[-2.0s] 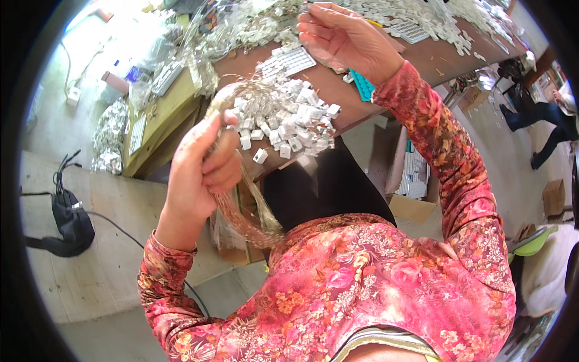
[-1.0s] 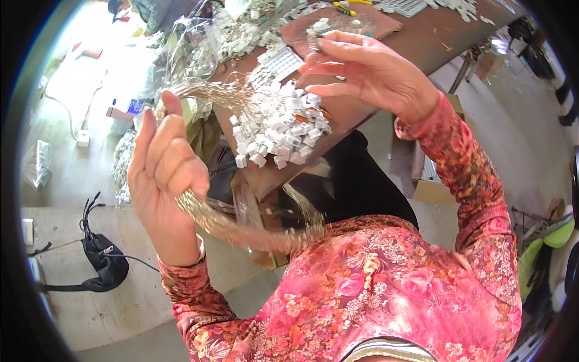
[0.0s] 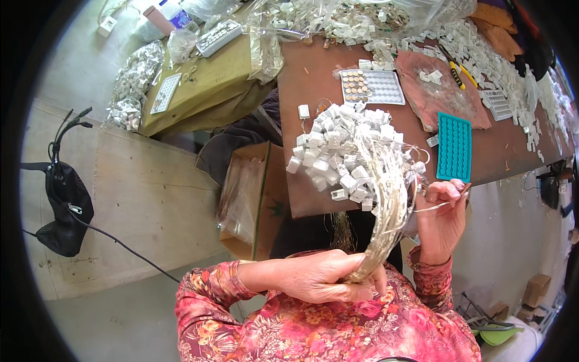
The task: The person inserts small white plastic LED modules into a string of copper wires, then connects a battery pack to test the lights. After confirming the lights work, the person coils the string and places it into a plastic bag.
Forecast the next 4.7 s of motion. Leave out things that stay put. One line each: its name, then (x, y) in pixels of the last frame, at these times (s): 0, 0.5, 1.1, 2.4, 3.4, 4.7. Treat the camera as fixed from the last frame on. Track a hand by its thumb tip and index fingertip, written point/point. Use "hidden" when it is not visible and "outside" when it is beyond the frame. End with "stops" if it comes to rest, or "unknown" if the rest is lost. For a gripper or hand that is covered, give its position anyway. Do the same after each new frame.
single light wire with small circuit board: (464, 189) (475, 177) (496, 145) (481, 138) (498, 158) (505, 158)
white battery case with orange insert: hidden hidden hidden (437, 106) (438, 93) (443, 99)
left hand: (368, 298)/(378, 291) (313, 109)/(318, 95) (332, 53)/(336, 50) (451, 108)/(443, 99) (435, 116)/(435, 81) (442, 114)/(443, 87)
right hand: (465, 193)/(461, 188) (476, 180)/(472, 178) (499, 151)/(494, 154) (485, 142)/(479, 138) (502, 161)/(497, 158) (506, 165)/(497, 162)

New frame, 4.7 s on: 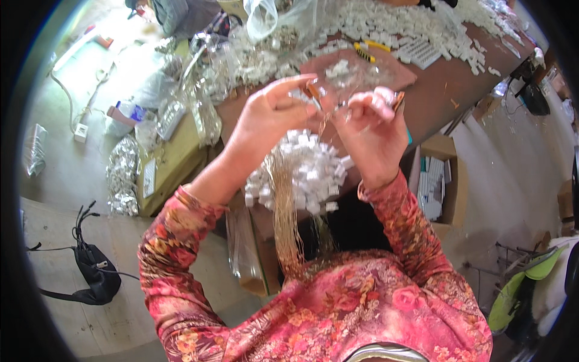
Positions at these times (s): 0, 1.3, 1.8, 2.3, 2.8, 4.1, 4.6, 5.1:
single light wire with small circuit board: (398, 100) (399, 104) (322, 179) (353, 110) (382, 93) (339, 91) (342, 91) (346, 91)
white battery case with orange insert: (314, 93) (314, 90) (309, 94) (303, 106) hidden hidden hidden hidden
left hand: (313, 107)/(315, 82) (324, 101)/(325, 80) (309, 99)/(311, 80) (302, 125)/(314, 99) (241, 112)/(240, 104) (265, 93)/(265, 91) (245, 100)/(248, 91) (248, 102)/(244, 106)
right hand: (401, 106)/(394, 109) (405, 105)/(396, 107) (321, 180)/(329, 166) (361, 111)/(357, 110) (387, 92)/(378, 92) (346, 93)/(338, 93) (327, 129)/(334, 125) (354, 92)/(340, 90)

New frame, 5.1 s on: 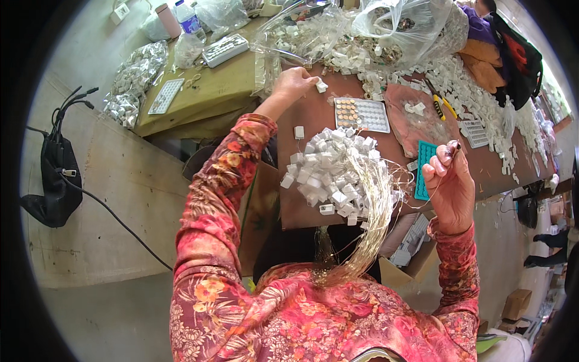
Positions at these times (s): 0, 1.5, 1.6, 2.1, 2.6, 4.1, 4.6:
single light wire with small circuit board: (455, 149) (405, 92) (403, 97) (389, 96) (389, 94) (365, 115) (369, 112)
white hinged battery case: (321, 85) (369, 76) (369, 83) (372, 80) (372, 74) (355, 81) (358, 80)
left hand: (318, 82)/(309, 81) (364, 84)/(360, 80) (366, 86)/(364, 83) (369, 91)/(364, 82) (368, 96)/(360, 80) (358, 90)/(343, 88) (365, 96)/(349, 91)
right hand: (460, 154)/(452, 146) (410, 101)/(406, 98) (412, 102)/(408, 99) (404, 96)/(391, 94) (404, 93)/(394, 95) (376, 121)/(373, 126) (379, 114)/(374, 118)

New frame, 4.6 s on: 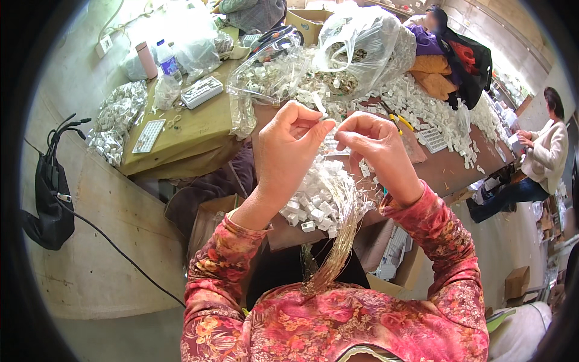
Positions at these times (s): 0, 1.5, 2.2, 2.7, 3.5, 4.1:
white hinged battery case: (322, 110) (291, 138) (296, 148) (300, 145) (311, 145) (321, 142)
clear tray of button batteries: (333, 145) (333, 145) (325, 140) (329, 136) (336, 131) (336, 131)
left hand: (329, 122)/(316, 120) (281, 146)/(292, 140) (287, 157)/(295, 150) (292, 156)/(297, 150) (300, 153)/(303, 147) (311, 147)/(312, 142)
right hand: (340, 134)/(337, 138) (330, 127)/(327, 124) (316, 133)/(315, 130) (328, 132)/(325, 128) (336, 139)/(333, 138) (341, 130)/(338, 127)

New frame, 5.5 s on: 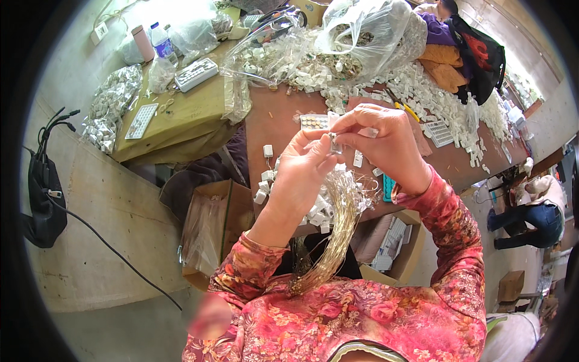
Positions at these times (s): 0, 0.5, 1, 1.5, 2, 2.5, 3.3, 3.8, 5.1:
white hinged battery case: (335, 138) (312, 125) (307, 127) (334, 124) (339, 128) (338, 122) (338, 128) (340, 127) (332, 113)
left hand: (323, 136)/(325, 133) (298, 129)/(302, 125) (294, 132)/(299, 128) (325, 129)/(325, 124) (328, 130)/(330, 127) (325, 125)/(330, 120) (325, 119)/(334, 116) (324, 120)/(338, 118) (321, 108)/(326, 101)
right hand: (343, 138)/(337, 127) (347, 107)/(344, 104) (329, 130)/(328, 127) (348, 125)/(350, 118) (345, 137)/(342, 129) (352, 122)/(347, 109) (344, 142)/(340, 117) (340, 138)/(339, 119) (379, 132)/(378, 131)

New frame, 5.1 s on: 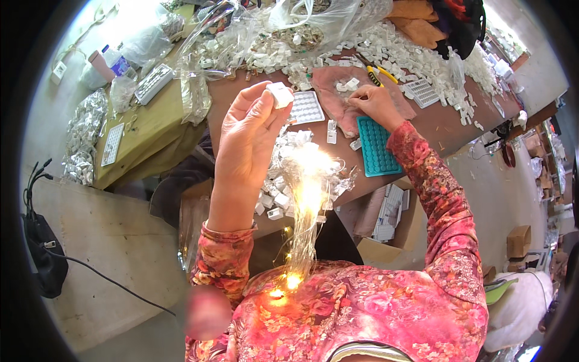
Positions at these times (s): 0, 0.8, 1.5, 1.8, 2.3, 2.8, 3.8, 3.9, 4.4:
white hinged battery case: (280, 95) (283, 99) (312, 107) (308, 104) (296, 101) (305, 101) (311, 101) (315, 91) (305, 71)
left hand: (264, 93)/(271, 83) (261, 98)/(270, 89) (295, 101)/(303, 93) (289, 102)/(298, 91) (281, 103)/(285, 86) (290, 96)/(299, 88) (310, 104)/(306, 101) (313, 101)/(312, 93) (297, 85)/(301, 76)
right hand: (353, 102)/(352, 100) (351, 102)/(352, 101) (327, 89)/(324, 88) (342, 85)/(340, 85) (355, 103)/(354, 97) (324, 109)/(315, 92) (321, 96)/(319, 84) (320, 79)/(321, 78) (310, 81)/(294, 75)

